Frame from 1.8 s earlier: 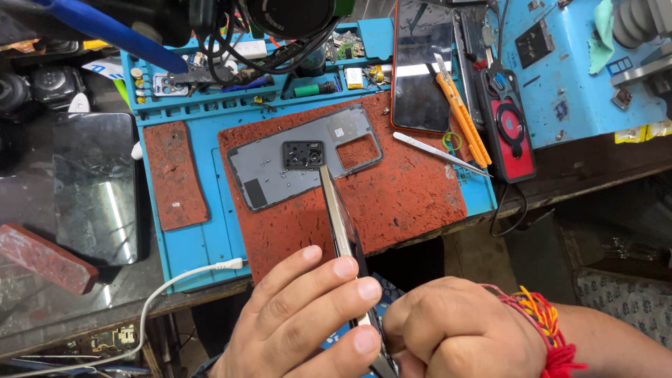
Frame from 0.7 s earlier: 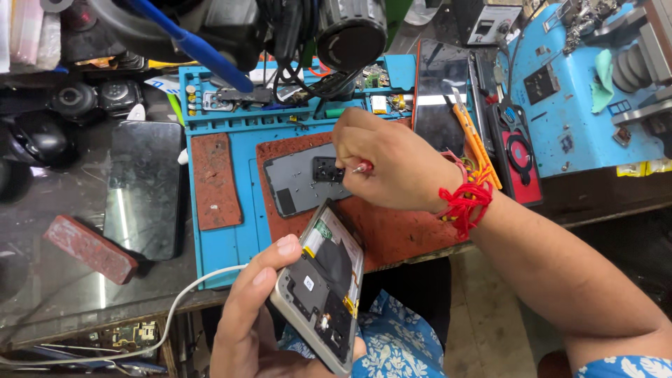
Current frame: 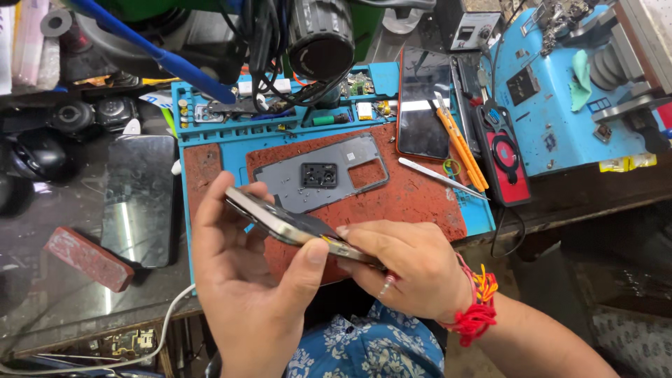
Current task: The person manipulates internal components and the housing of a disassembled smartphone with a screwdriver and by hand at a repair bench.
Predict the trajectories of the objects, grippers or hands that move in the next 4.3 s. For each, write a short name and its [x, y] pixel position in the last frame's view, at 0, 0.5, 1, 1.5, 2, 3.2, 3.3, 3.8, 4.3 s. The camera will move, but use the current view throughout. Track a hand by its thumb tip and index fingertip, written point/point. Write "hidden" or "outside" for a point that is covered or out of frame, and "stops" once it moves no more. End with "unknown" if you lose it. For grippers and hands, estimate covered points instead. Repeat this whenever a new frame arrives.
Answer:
smartphone with exposed back: [299, 228] [317, 276] [322, 271] [330, 265] [327, 264] [335, 229] [337, 228] [375, 242] [394, 284]
red precision screwdriver: [386, 286] [404, 293] [407, 295] [487, 244] [406, 182] [418, 171] stops
left hand: [316, 246]/[228, 179] [229, 229]/[338, 227] [239, 221]/[346, 230] [259, 210]/[350, 214] [254, 215]/[351, 211] [320, 256]/[325, 187] [324, 256]/[326, 187] [412, 321]/[354, 191] [333, 281]/[373, 234]
right hand: [348, 267]/[347, 236] [364, 310]/[354, 310] [394, 309]/[361, 303] [472, 251]/[454, 216] [414, 190]/[407, 166] [364, 313]/[357, 215] [366, 314]/[360, 216] [386, 327]/[364, 218] [458, 287]/[361, 281]

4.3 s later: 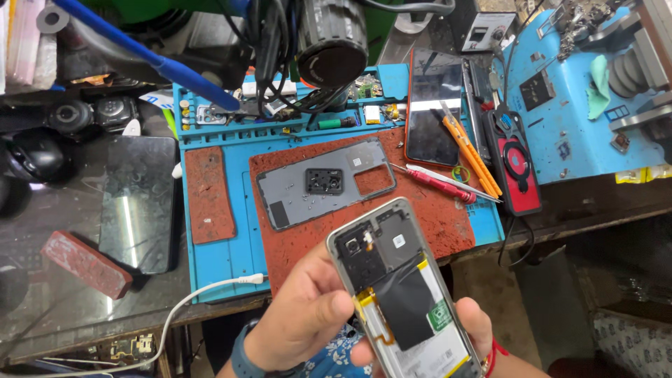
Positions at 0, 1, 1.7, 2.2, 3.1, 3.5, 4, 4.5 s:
smartphone with exposed back: [404, 299] [386, 308] [383, 306] [397, 247] [388, 231] [391, 233] [391, 233] [398, 227]
wavy white wire: hidden hidden hidden hidden hidden hidden [116, 348] [184, 190]
left hand: [343, 298]/[383, 245] [345, 321]/[381, 238] [353, 313]/[353, 265] [257, 292]/[233, 249] [72, 282]/[68, 260] [146, 271]/[138, 260] [319, 375]/[317, 364] [368, 257]/[334, 172]
right hand: [468, 302]/[368, 292] [431, 361]/[373, 333] [439, 340]/[397, 299] [420, 273]/[401, 245] [419, 233]/[420, 197] [440, 244]/[448, 222] outside/[360, 372] [454, 203]/[443, 201]

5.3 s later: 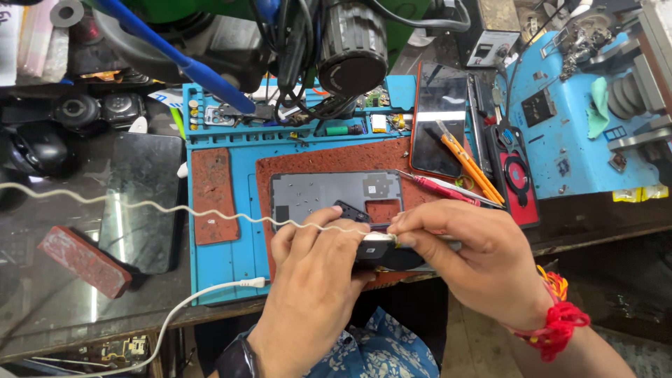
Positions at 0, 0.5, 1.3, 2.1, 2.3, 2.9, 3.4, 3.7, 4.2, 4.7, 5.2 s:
smartphone with exposed back: [378, 250] [378, 252] [374, 254] [375, 255] [374, 255] [375, 256] [376, 258] [378, 259] [383, 264] [391, 316] [361, 309]
left hand: [364, 280]/[365, 225] [357, 270]/[371, 227] [355, 266]/[368, 227] [355, 270]/[368, 233] [357, 269]/[368, 233] [357, 270]/[370, 234] [359, 271]/[371, 233] [356, 272]/[371, 235] [373, 275]/[366, 245] [357, 292]/[379, 251] [377, 297]/[385, 260]
right hand: [409, 237]/[405, 225] [399, 241]/[396, 231] [392, 252]/[380, 237] [400, 250]/[392, 236] [401, 249]/[393, 235] [402, 254]/[391, 239] [399, 256]/[388, 244] [406, 241]/[405, 230] [402, 248]/[399, 212] [442, 356]/[414, 328] [392, 359]/outside

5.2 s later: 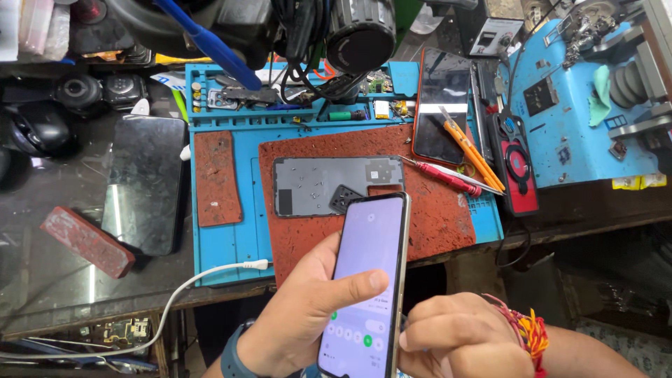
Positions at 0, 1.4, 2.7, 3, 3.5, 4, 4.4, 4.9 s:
smartphone with exposed back: [365, 287] [330, 255] [315, 259] [314, 258] [312, 261] [318, 266] [319, 263] [326, 258]
orange utility knife: [470, 152] [487, 129] hidden [457, 289] hidden hidden hidden hidden
left hand: [382, 274]/[389, 241] [315, 251]/[319, 195] [353, 262]/[293, 195] [355, 264]/[293, 197] [356, 266]/[290, 205] [367, 279]/[304, 211] [365, 275]/[305, 208] [367, 263]/[309, 205]
right hand: [394, 336]/[453, 356] [476, 129]/[486, 102] [427, 291]/[424, 277] [430, 291]/[428, 281] [425, 286]/[424, 273] [430, 305]/[422, 287] [430, 294]/[426, 278] [435, 285]/[423, 277]

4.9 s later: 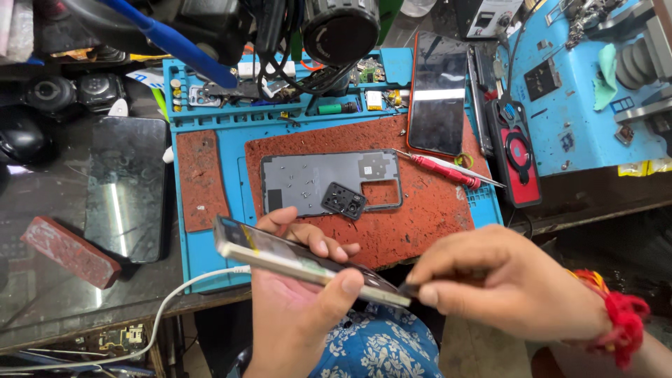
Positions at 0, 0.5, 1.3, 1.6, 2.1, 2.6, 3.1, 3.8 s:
smartphone with exposed back: [312, 266] [298, 221] [333, 197] [338, 190] [343, 182] [339, 173] [337, 168] [341, 166]
orange utility knife: hidden [423, 186] [448, 195] stops
left hand: [354, 271]/[294, 209] [364, 230]/[282, 176] [391, 209]/[300, 143] [393, 201]/[306, 138] [397, 195]/[316, 137] [389, 189]/[303, 125] [382, 180]/[293, 116] [382, 177]/[295, 112]
right hand: [431, 290]/[417, 281] [410, 226]/[405, 206] [377, 260]/[377, 232] [379, 255]/[369, 223] [375, 247]/[370, 214] [370, 249]/[361, 217] [370, 232]/[362, 222] [371, 231]/[354, 221]

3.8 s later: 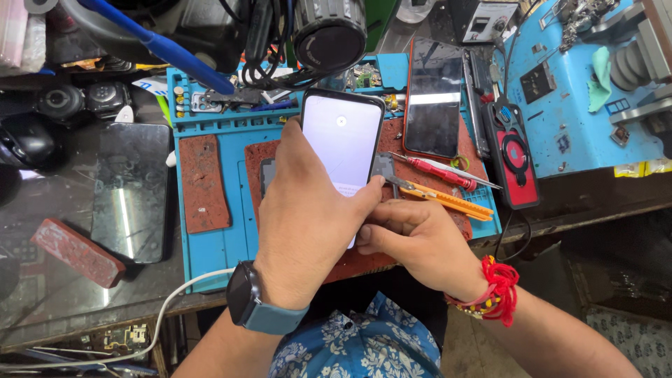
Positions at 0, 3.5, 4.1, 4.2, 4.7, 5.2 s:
smartphone with exposed back: [336, 170] [375, 267] [345, 323] [373, 316] [416, 340] [438, 323]
left hand: [375, 181]/[291, 119] [403, 274]/[397, 203] [350, 340]/[345, 273] [350, 366]/[343, 279] outside/[437, 348] [395, 374]/[406, 274]

